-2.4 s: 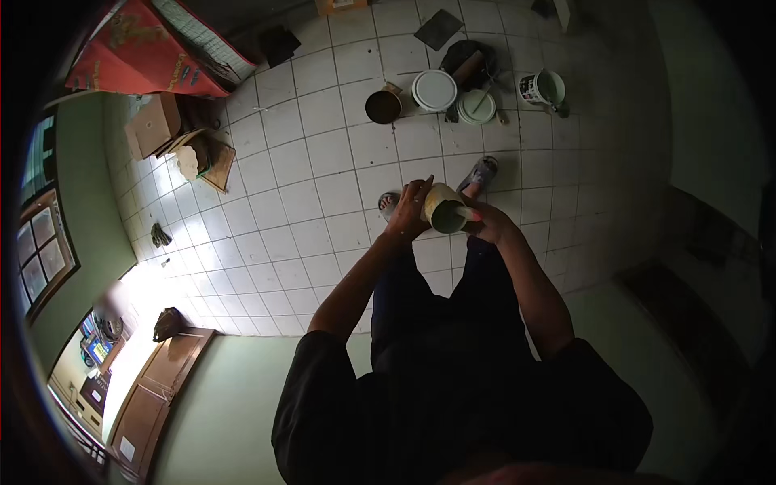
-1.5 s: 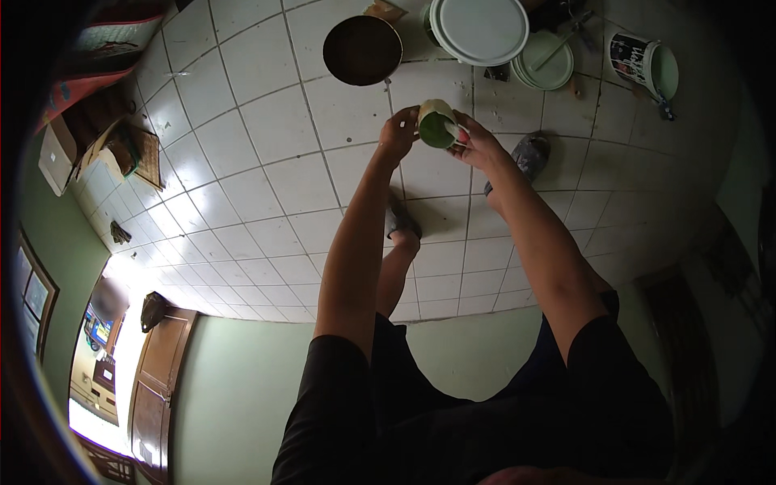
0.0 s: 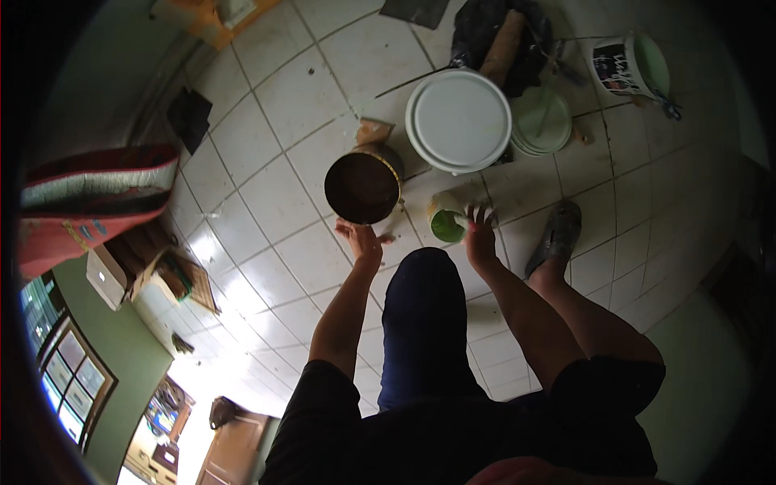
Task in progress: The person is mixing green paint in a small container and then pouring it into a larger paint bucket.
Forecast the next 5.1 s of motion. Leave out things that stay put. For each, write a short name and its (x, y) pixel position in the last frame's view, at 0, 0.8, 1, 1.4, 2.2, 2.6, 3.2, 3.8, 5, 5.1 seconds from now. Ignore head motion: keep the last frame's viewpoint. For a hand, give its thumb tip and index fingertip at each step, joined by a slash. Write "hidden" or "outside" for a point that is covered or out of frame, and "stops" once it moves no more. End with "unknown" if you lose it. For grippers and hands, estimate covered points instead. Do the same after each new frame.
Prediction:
dark brown metal can: (364, 186) (364, 186) (364, 186) (361, 179) (343, 194) (332, 186) (389, 163) (607, 113) (568, 98) (569, 97)
right hand: (468, 231)/(471, 204) (535, 184)/(538, 178) (443, 185)/(449, 177) (398, 168)/(404, 165) (392, 182)/(387, 152) (394, 172)/(386, 137) (467, 166)/(457, 135) (641, 117)/(637, 118) (591, 81)/(600, 79) (593, 81)/(602, 80)

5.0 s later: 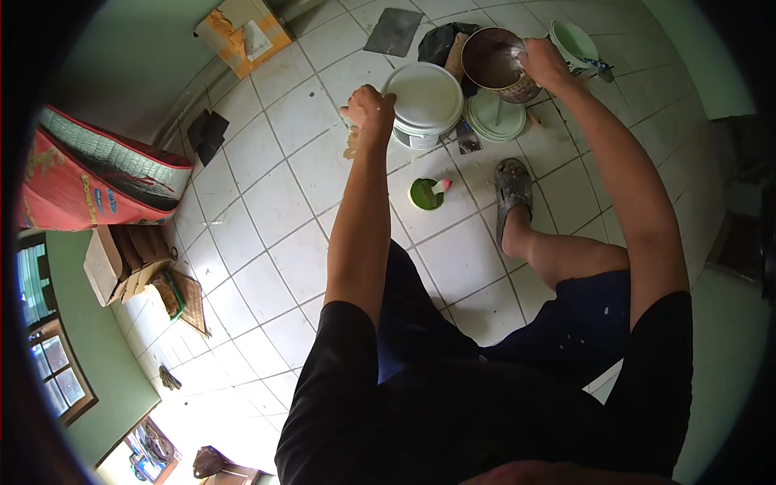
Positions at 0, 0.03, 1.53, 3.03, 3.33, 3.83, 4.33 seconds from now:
dark brown metal can: (500, 63) (500, 63) (457, 59) stops
white round bucket lid: (423, 97) (424, 94) (325, 116) (337, 116) (341, 116) (349, 113) (360, 111)
left hand: (390, 98)/(379, 101) (392, 96)/(380, 99) (290, 131)/(289, 138) (305, 123)/(301, 130) (306, 121)/(302, 128) (314, 118)/(309, 125) (326, 114)/(321, 118)
right hand: (518, 53)/(527, 52) (520, 53)/(528, 53) (480, 46)/(471, 31) (468, 46)/(463, 35) (466, 46)/(463, 37) stops

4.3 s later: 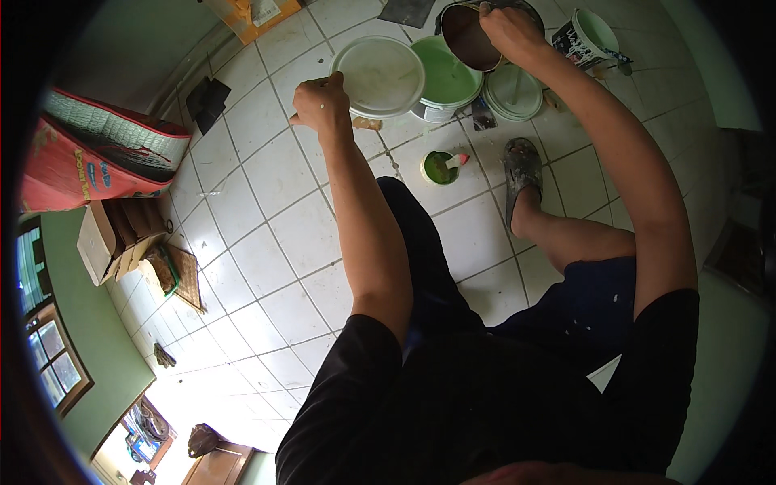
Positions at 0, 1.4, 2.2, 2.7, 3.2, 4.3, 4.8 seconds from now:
dark brown metal can: (477, 35) (479, 34) (531, 63) (593, 119) (582, 145) (590, 139) (590, 139)
white round bucket lid: (377, 76) (400, 75) (410, 67) (407, 66) (393, 63) (531, 119) (527, 114)
left hand: (338, 79)/(332, 83) (364, 73)/(355, 78) (368, 67)/(361, 74) (364, 71)/(356, 80) (357, 75)/(355, 91) (533, 150)/(544, 136) (532, 150)/(538, 141)
right hand: (492, 22)/(490, 17) (504, 24)/(504, 23) (557, 54)/(559, 53) (616, 132)/(616, 134) (605, 165)/(602, 172) (582, 145)/(563, 140) (566, 160)/(554, 155)

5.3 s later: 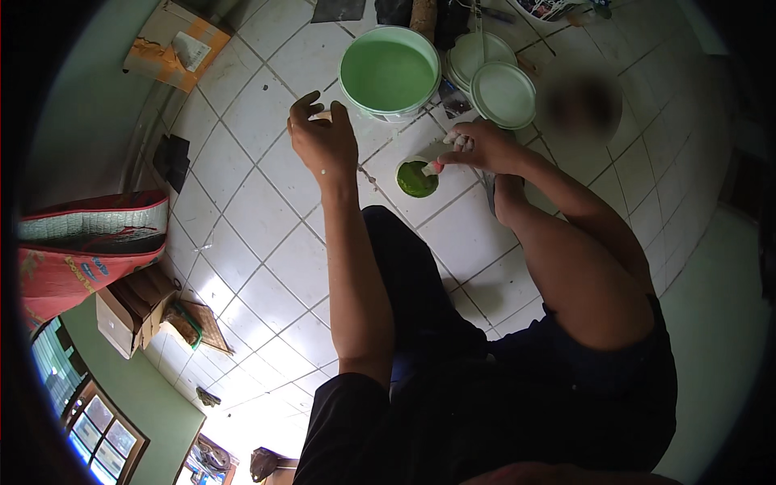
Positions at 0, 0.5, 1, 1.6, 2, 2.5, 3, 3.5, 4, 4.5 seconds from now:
paintbrush with red-tipped handle: (432, 169) (436, 170) (437, 164) (452, 155) (487, 117) (516, 83) stops
paint-coated stirring stick: (479, 30) (479, 30) (479, 30) (479, 30) (479, 30) (479, 30) (479, 30) (479, 30) (495, 10) (473, 17)
left hand: (337, 105)/(317, 96) (341, 100)/(323, 90) (337, 108)/(324, 98) (339, 110)/(326, 101) (333, 109)/(319, 100) (335, 108)/(320, 98) (348, 101)/(331, 91) (335, 102)/(316, 96) (327, 118)/(308, 114) (313, 130)/(295, 127)
right hand: (445, 162)/(452, 143) (431, 182)/(441, 172) (459, 152)/(459, 145) (503, 125)/(498, 132) (538, 120)/(526, 122) (548, 107)/(544, 104) (540, 112)/(532, 109) (510, 64)/(515, 63) (469, 12)/(471, 9) (459, 15)/(463, 14)

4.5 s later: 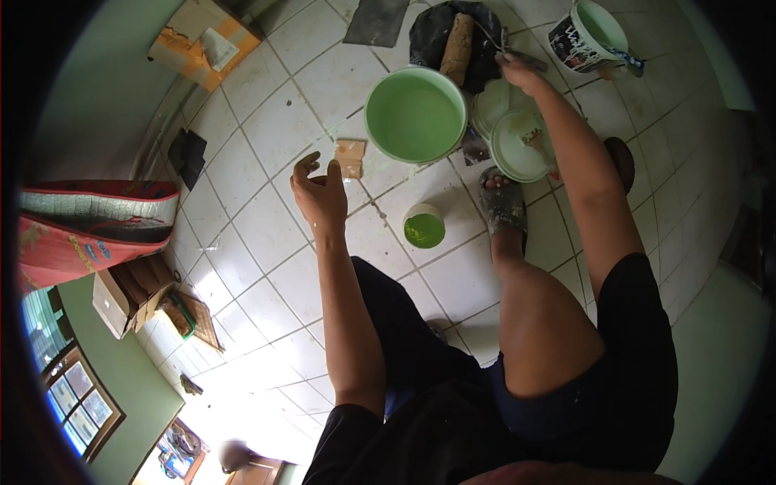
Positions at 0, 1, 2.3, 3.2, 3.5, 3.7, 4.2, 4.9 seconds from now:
paint-coated stirring stick: (506, 70) (491, 135) (365, 239) (326, 253) (339, 201) (331, 264) (341, 219) (328, 259)
left hand: (331, 165)/(313, 157) (379, 148)/(362, 145) (393, 149)/(391, 154) (357, 164)/(331, 167) (343, 164)/(322, 165) (339, 163)/(319, 163) (352, 157)/(336, 154) (344, 162)/(329, 161)
right hand: (491, 54)/(495, 52) (539, 63)/(554, 50) (438, 144)/(433, 134) (403, 164)/(397, 153) (419, 111)/(414, 108) (432, 146)/(433, 143) (424, 121)/(418, 117) (424, 148)/(431, 139)

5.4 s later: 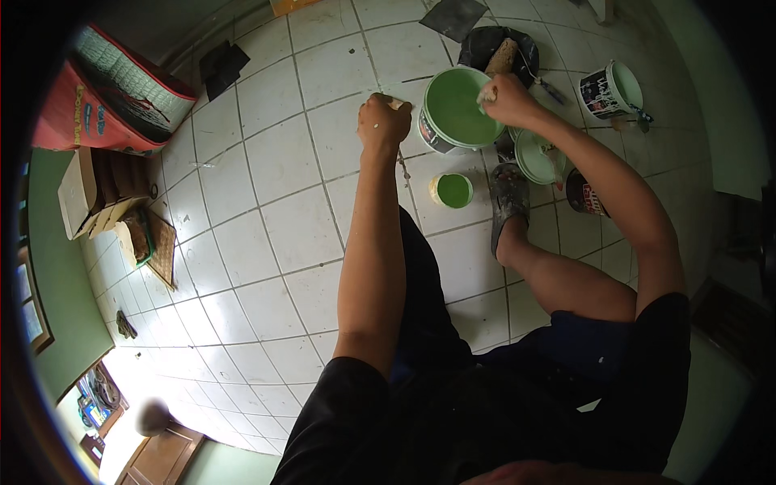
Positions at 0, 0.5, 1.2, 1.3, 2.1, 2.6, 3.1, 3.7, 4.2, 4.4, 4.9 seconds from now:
paint-coated stirring stick: (485, 97) (478, 91) (479, 105) (472, 110) (479, 91) (464, 90) (460, 101) (458, 97) (472, 102) (483, 88) (478, 87)
right hand: (484, 102)/(483, 96) (476, 93)/(471, 89) (479, 107)/(485, 105) (473, 115)/(480, 112) (478, 97)/(472, 91) (459, 99)/(457, 93) (453, 110)/(452, 103) (460, 107)/(466, 103) (466, 107)/(473, 107) (474, 97)/(475, 87) (471, 96)/(473, 90)

